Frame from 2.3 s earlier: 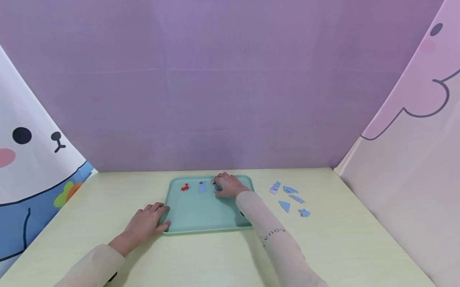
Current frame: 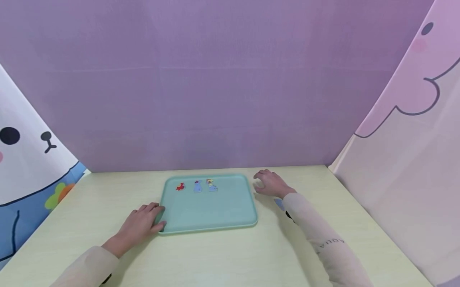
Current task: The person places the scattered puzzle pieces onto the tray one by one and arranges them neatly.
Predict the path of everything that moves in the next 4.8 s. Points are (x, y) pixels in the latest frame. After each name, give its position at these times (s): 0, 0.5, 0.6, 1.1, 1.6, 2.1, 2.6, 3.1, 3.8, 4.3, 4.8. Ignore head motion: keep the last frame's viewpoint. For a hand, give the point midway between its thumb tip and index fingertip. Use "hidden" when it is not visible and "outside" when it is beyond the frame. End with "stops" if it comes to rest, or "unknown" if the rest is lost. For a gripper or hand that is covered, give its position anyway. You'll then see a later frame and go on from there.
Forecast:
rectangular blue and white puzzle piece: (271, 186) (271, 186) (271, 186) (271, 186) (271, 186) (270, 186) (270, 186) (268, 185) (254, 184) (243, 187) (232, 188)
right hand: (253, 183) (266, 185) (267, 185) (270, 187) (270, 186) (269, 185) (268, 185) (266, 184) (252, 184) (240, 187) (230, 188)

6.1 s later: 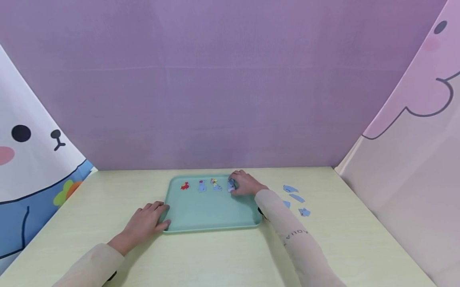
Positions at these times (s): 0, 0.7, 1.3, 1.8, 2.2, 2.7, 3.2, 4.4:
right hand: (228, 186) (229, 186) (235, 185) (247, 190) (256, 195) (271, 201) (282, 206) (286, 208)

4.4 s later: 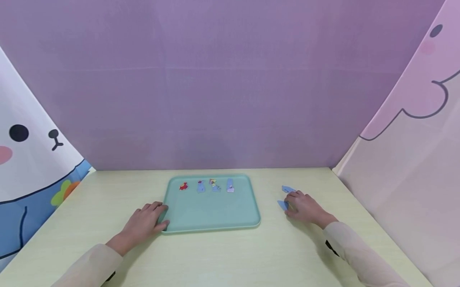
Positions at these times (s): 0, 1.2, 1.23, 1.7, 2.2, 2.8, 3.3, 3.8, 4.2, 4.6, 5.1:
triangular blue puzzle piece: (283, 205) (283, 206) (283, 206) (283, 207) (282, 206) (280, 206) (273, 200) (260, 199) (246, 201) (232, 203) (215, 203)
right hand: (284, 208) (286, 209) (286, 209) (285, 209) (285, 209) (283, 207) (274, 202) (260, 200) (248, 203) (233, 204) (216, 203)

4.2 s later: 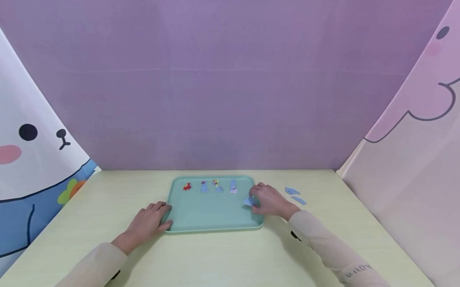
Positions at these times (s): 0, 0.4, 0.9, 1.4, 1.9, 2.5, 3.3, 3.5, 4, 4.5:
triangular blue puzzle piece: (249, 202) (235, 203) (218, 203) (205, 202) (193, 201) (184, 200) stops
right hand: (251, 204) (236, 204) (219, 204) (205, 203) (193, 203) (185, 202) (182, 204) (182, 204) (183, 202) (196, 202)

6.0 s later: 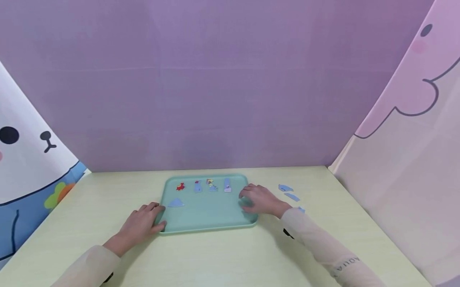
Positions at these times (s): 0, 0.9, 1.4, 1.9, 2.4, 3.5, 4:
right hand: (240, 204) (278, 206) (291, 210) (296, 212) stops

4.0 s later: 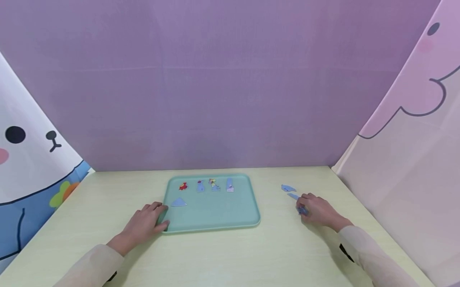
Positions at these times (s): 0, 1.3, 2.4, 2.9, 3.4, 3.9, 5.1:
star-shaped blue puzzle piece: (302, 210) (282, 207) (242, 203) (227, 202) (215, 202) (203, 200) (199, 201)
right hand: (300, 214) (280, 208) (239, 206) (223, 205) (212, 203) (201, 203) (195, 203)

